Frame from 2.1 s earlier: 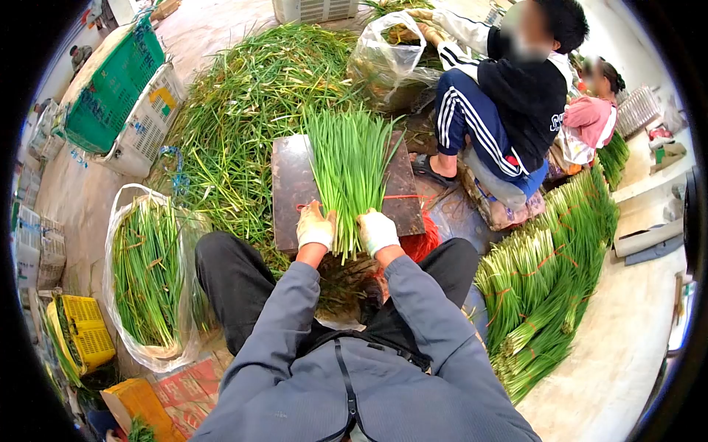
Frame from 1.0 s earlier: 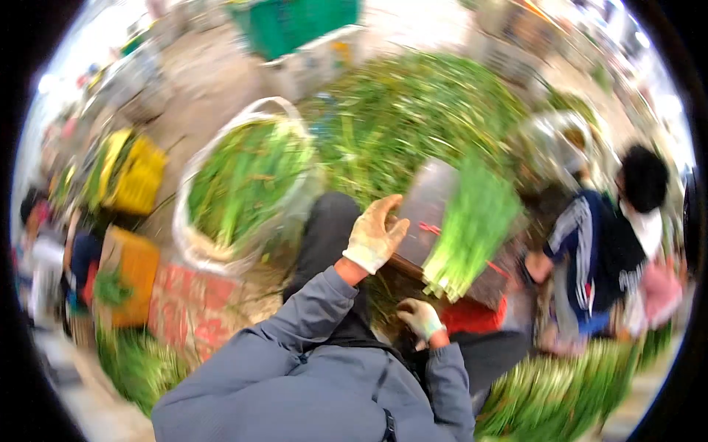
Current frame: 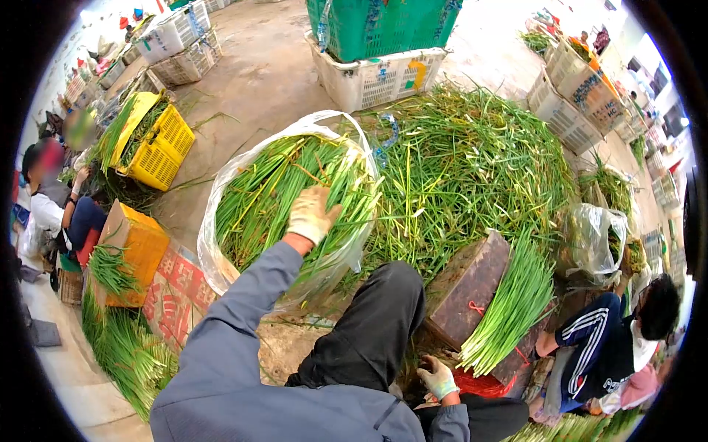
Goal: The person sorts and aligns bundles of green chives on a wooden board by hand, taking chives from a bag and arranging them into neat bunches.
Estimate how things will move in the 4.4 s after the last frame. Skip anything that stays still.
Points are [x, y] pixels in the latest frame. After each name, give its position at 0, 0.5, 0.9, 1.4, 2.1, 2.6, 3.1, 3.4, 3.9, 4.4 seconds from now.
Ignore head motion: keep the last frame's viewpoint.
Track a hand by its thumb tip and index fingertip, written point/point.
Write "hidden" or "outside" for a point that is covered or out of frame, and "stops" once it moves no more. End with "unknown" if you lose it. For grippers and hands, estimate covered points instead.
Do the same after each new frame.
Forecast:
bunch of green chives: [335, 190] [332, 197] [327, 195] [303, 185] [321, 196] [326, 207] [331, 220] [412, 209] [512, 285] [516, 295]
left hand: [338, 211]/[320, 187] [337, 222]/[314, 192] [334, 216]/[311, 192] [308, 235]/[283, 209] [317, 199]/[319, 178] [282, 197]/[319, 180] [318, 186]/[339, 193] [311, 220]/[324, 219] [226, 210]/[226, 221] [481, 327]/[489, 300]
right hand: [420, 371]/[426, 358] [421, 367]/[429, 354] [430, 362]/[438, 348] [297, 216]/[337, 171] [313, 208]/[323, 181] [302, 216]/[331, 180] [311, 230]/[332, 198] [446, 188]/[459, 166] [543, 283]/[553, 289] [560, 311]/[560, 300]

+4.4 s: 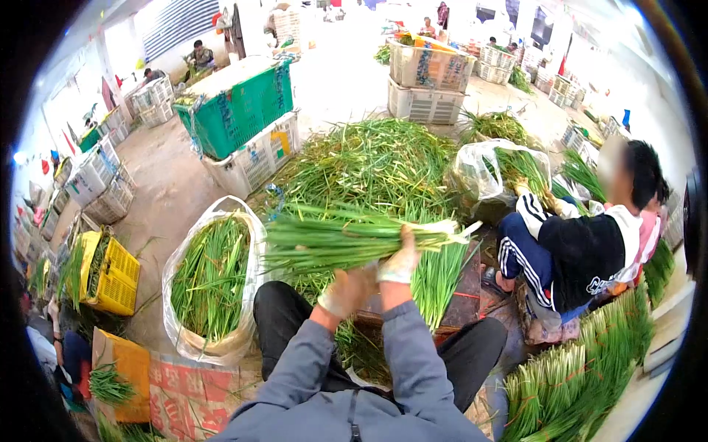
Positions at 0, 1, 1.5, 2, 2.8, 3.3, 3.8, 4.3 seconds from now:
bunch of green chives: [360, 239] [381, 221] [278, 215] [272, 250] [281, 250] [284, 251] [281, 253] [280, 260]
left hand: [350, 276]/[351, 256] [392, 285]/[371, 235] [308, 226]/[299, 216] [277, 236]/[266, 231] [270, 233]/[274, 231] [294, 239]/[297, 239] [281, 236]/[282, 236] [266, 239]/[270, 240]
right hand: [406, 227]/[409, 222] [384, 255]/[370, 250] [339, 295]/[343, 257] [324, 356]/[326, 338] [352, 277]/[354, 275] [315, 274]/[311, 264] [371, 269]/[370, 267] [356, 292]/[361, 279]

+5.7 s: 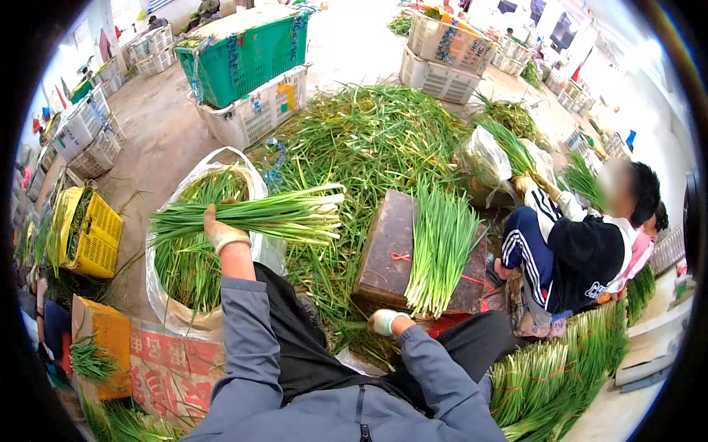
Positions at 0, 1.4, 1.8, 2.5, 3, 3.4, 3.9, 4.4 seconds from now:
bunch of green chives: [252, 215] [264, 228] [262, 225] [232, 222] [236, 235] [238, 228] [227, 231] [220, 233]
left hand: [210, 205]/[224, 201] [238, 204]/[246, 204] [240, 204]/[247, 205] [186, 220]/[197, 210] [194, 213]/[203, 195] [216, 213]/[226, 187] [194, 220]/[199, 191] [186, 226]/[189, 190]
right hand: [369, 321]/[368, 316] [328, 256]/[323, 235] [331, 252]/[330, 242] [494, 223]/[486, 218] [358, 225]/[354, 215] [306, 262]/[296, 244] [456, 180]/[455, 178] [458, 180]/[458, 179]

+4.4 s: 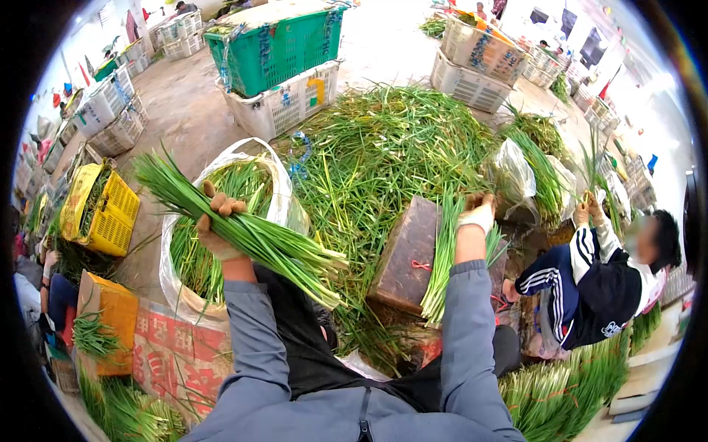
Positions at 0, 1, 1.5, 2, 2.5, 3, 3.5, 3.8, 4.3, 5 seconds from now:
bunch of green chives: [242, 229] [250, 220] [262, 221] [264, 223] [268, 220] [259, 220] [273, 213] [266, 215] [310, 221] [392, 235]
left hand: [207, 219]/[213, 182] [218, 200]/[231, 170] [222, 199]/[230, 168] [219, 201]/[227, 172] [231, 195]/[239, 173] [223, 195]/[231, 186] [244, 193]/[249, 189] [234, 194]/[240, 192] [300, 204]/[305, 202] [372, 230]/[369, 234]
right hand: [488, 194]/[488, 193] [431, 221]/[424, 225] [373, 252]/[372, 233] [358, 299]/[355, 286] [363, 285]/[370, 270] [385, 319]/[384, 314] [319, 269]/[315, 257] [369, 337]/[367, 328] [352, 290]/[359, 234] [391, 274]/[388, 264]

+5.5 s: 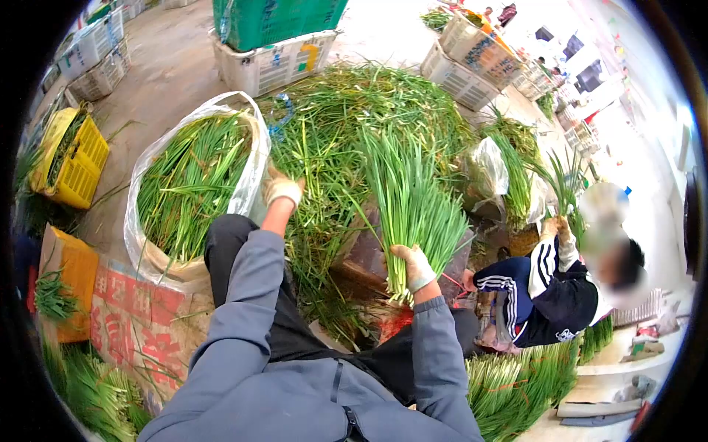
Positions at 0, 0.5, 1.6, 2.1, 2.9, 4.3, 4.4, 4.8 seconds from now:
bunch of green chives: [397, 217] [397, 222] [401, 228] [407, 236] [374, 239] [362, 249] [361, 247] [365, 244]
withered yellow-brown chive leaf: hidden hidden hidden hidden hidden [367, 238] [367, 235] [394, 230]
left hand: [298, 178]/[281, 168] [359, 229]/[358, 212] [380, 259]/[371, 239] [336, 220]/[308, 206] [358, 272]/[360, 279] [355, 287]/[360, 288] [356, 287]/[361, 287] [372, 285]/[370, 279]
right hand: [394, 248]/[388, 246] [402, 258]/[390, 253] [395, 270]/[389, 259] [397, 276]/[392, 267] [376, 284]/[383, 280] [370, 238]/[372, 229] [370, 237]/[374, 234] [407, 236]/[405, 234]

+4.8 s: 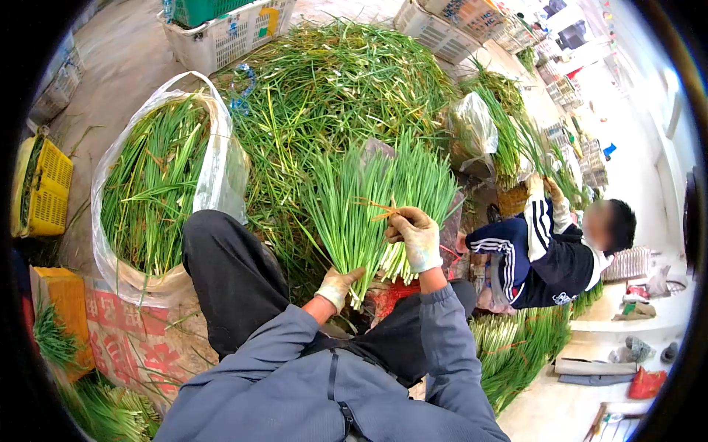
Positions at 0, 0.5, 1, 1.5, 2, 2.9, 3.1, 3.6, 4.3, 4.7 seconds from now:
withered yellow-brown chive leaf: [382, 210] [412, 230] [341, 326] hidden hidden hidden hidden hidden hidden hidden
right hand: [397, 216]/[394, 213] [431, 232]/[431, 227] [350, 299]/[337, 292] [365, 248]/[376, 245] [361, 281]/[362, 277] [364, 265]/[368, 260] [358, 288]/[360, 282] [382, 269]/[388, 262] [370, 282]/[384, 276] [361, 296]/[358, 293]

